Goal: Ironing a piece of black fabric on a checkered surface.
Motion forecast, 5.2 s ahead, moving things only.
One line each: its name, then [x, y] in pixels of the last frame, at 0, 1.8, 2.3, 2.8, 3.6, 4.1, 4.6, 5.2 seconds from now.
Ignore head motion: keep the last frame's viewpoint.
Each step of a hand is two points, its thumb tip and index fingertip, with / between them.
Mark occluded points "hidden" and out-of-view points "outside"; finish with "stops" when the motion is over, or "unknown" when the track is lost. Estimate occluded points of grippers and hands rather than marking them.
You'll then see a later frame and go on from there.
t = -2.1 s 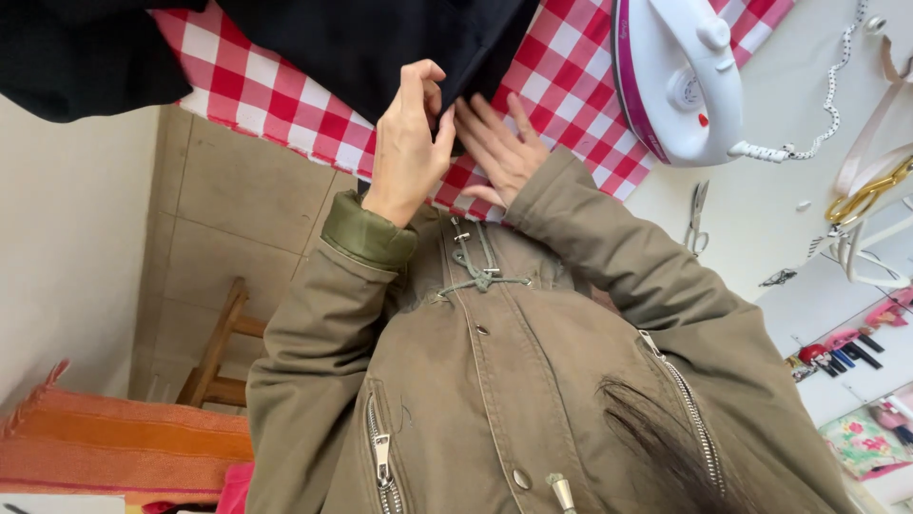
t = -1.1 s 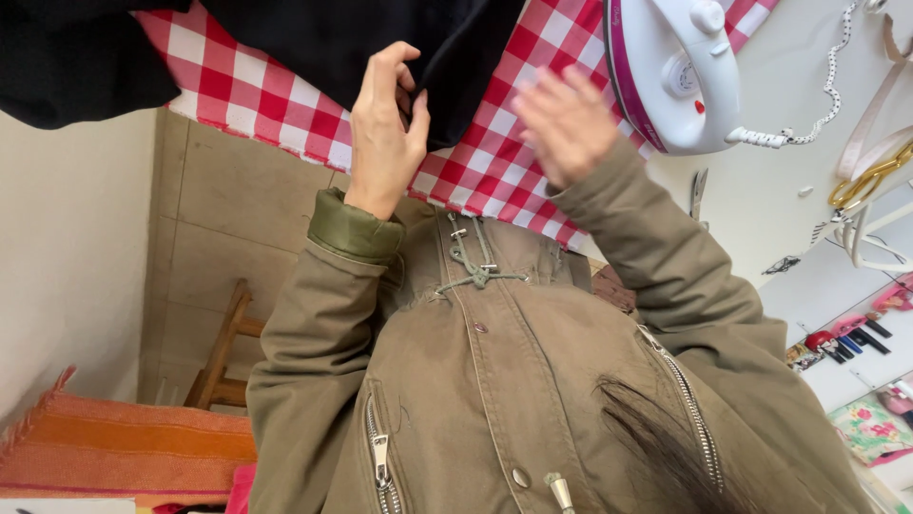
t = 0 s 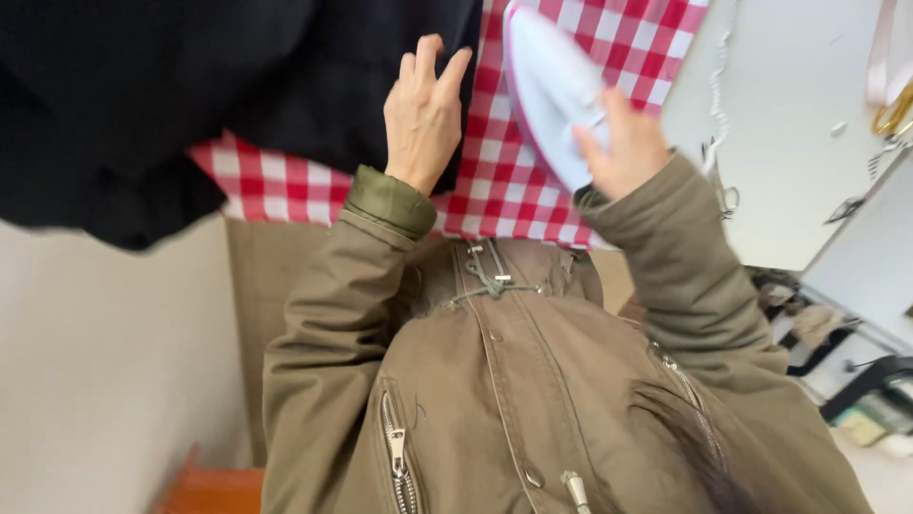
white and magenta steam iron: [559, 100] [509, 20] [515, 9] outside [529, 19] [518, 26] [521, 16] [519, 16]
black fabric garment: [214, 86] hidden hidden hidden outside outside outside outside
right hand: [577, 128]/[595, 101] [500, 61]/[531, 44] [503, 50]/[534, 36] [506, 39]/[538, 25] [515, 28]/[535, 41] [507, 47]/[533, 42] [511, 46]/[544, 34] [510, 58]/[544, 34]

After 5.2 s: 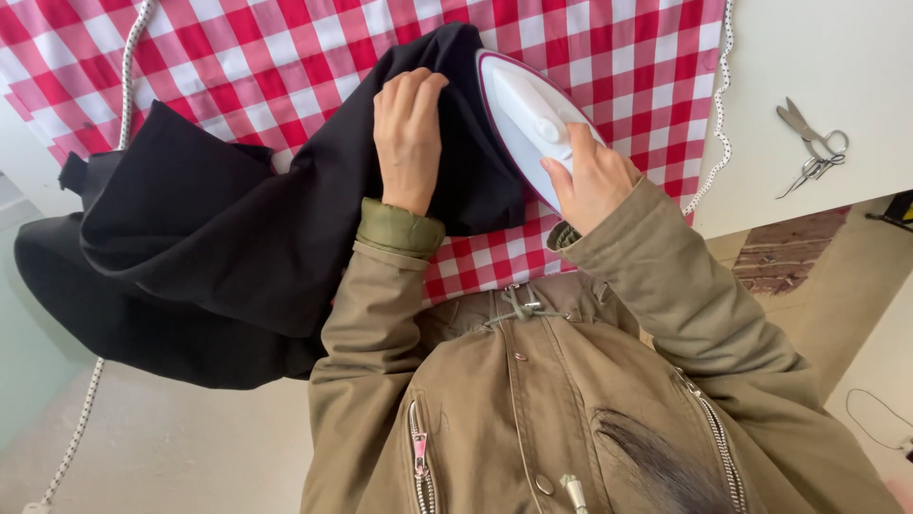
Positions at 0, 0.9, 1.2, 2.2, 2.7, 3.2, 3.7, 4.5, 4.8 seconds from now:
white and magenta steam iron: [539, 126] [544, 148] [543, 152] [615, 130] [660, 123] stops
black fabric garment: [257, 236] [264, 237] [268, 236] [280, 239] [291, 240] [292, 235] [293, 239] [236, 364] [232, 301]
left hand: [437, 97]/[443, 77] [422, 96]/[423, 88] [424, 94]/[425, 88] [428, 105]/[435, 93] [520, 211]/[518, 198] [441, 232]/[423, 206] [433, 210]/[421, 197] [253, 484]/[227, 483] [401, 207]/[383, 194]
right hand: [543, 163]/[566, 131] [549, 188]/[569, 157] [550, 193]/[572, 161] [625, 162]/[649, 140] [564, 186]/[571, 143] [503, 138]/[519, 111] [497, 129]/[514, 112] [442, 284]/[425, 273] [521, 301]/[508, 283]

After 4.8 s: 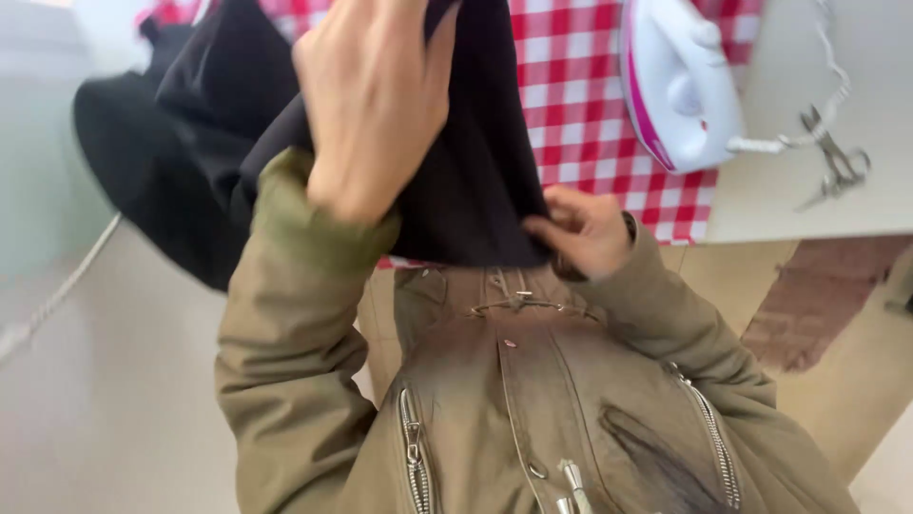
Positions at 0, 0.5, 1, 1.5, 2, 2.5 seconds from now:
white and magenta steam iron: [682, 79] [682, 79] [682, 79] [682, 79] [682, 79] [676, 97]
black fabric garment: [264, 121] [353, 133] [340, 139] [362, 139] [370, 134] [358, 140]
left hand: [440, 30]/outside [558, 9]/outside unknown
right hand: [529, 228]/[520, 209] [568, 185]/[582, 153] [563, 204]/[571, 165] [564, 209]/[570, 165] [599, 188]/[608, 148] [678, 99]/[697, 94]

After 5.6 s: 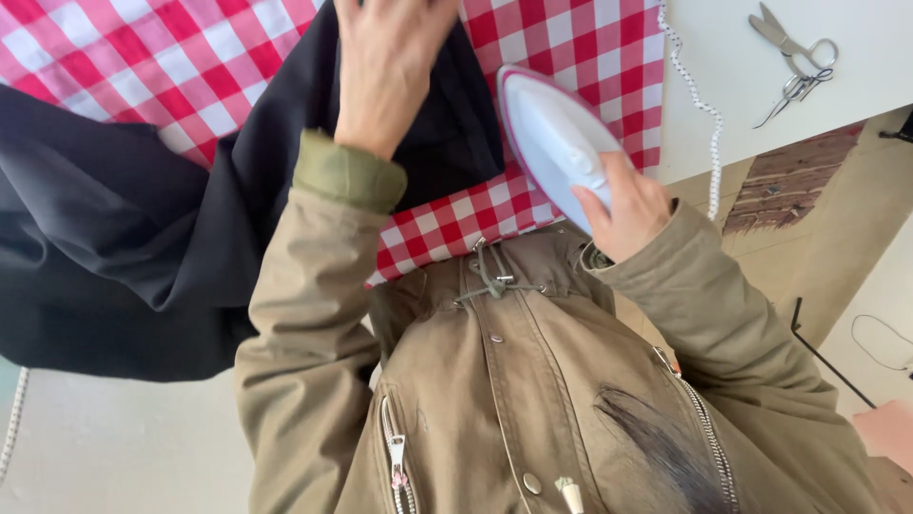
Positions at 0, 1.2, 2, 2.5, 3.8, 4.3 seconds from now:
white and magenta steam iron: [564, 143] [509, 82] [517, 94] [519, 106] [513, 92] [548, 104]
right hand: [576, 188]/[596, 159] [522, 119]/[541, 91] [531, 137]/[552, 110] [532, 154]/[553, 125] [527, 132]/[548, 102] [567, 141]/[586, 109]

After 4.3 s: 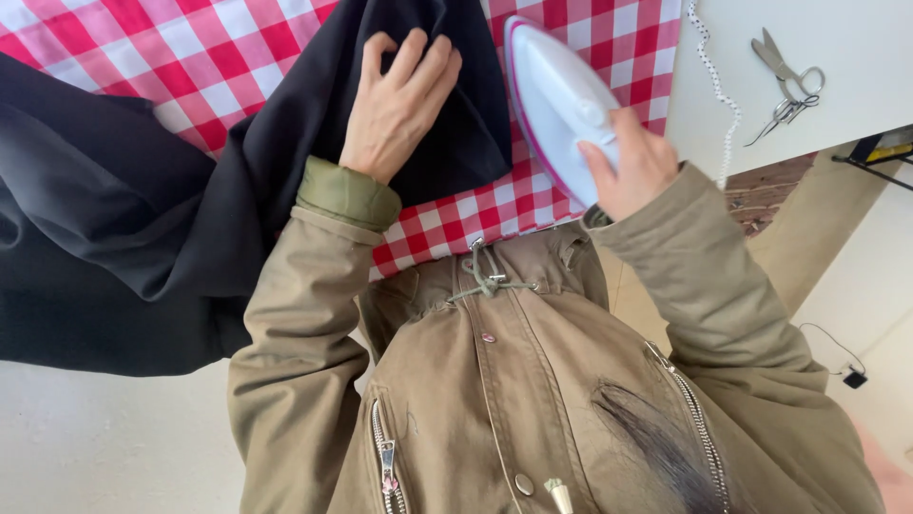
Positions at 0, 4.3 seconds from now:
white and magenta steam iron: [568, 107] [656, 26]
black fabric garment: [221, 207] [173, 222]
left hand: [431, 87]/[446, 55] [418, 272]/[422, 255]
right hand: [583, 145]/[605, 115] outside

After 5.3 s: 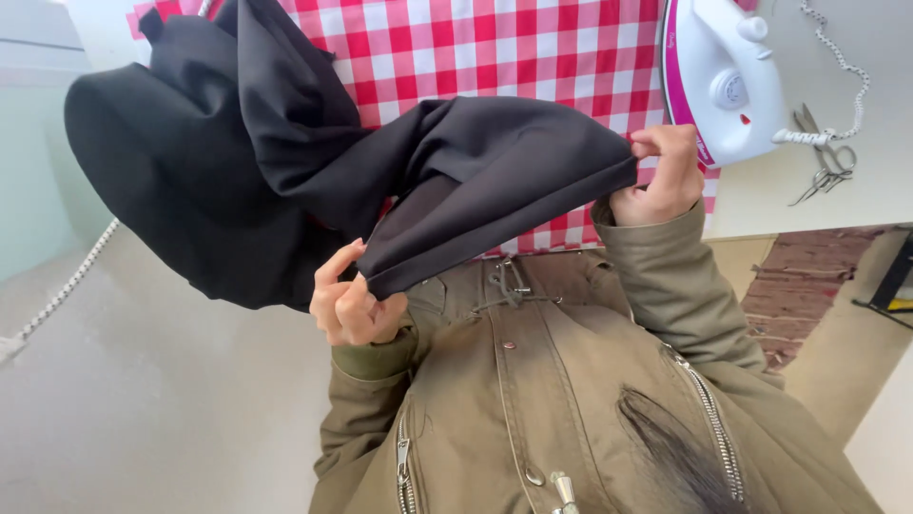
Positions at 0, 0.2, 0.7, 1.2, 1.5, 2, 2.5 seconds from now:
white and magenta steam iron: [723, 74] [723, 74] [723, 74] [723, 74] [723, 74] [715, 69] [652, 106]
black fabric garment: [307, 171] [298, 168] [297, 145] [371, 102] [401, 85] [396, 106] [379, 114]
left hand: [374, 264]/[363, 273] [346, 242]/[339, 263] [297, 122]/[284, 118] unknown
right hand: [614, 138]/[641, 126] [615, 158]/[635, 151] [512, 291]/[488, 255] [627, 141]/[643, 124] [635, 140]/[646, 108] [730, 84]/[751, 78] [661, 135]/[685, 116]

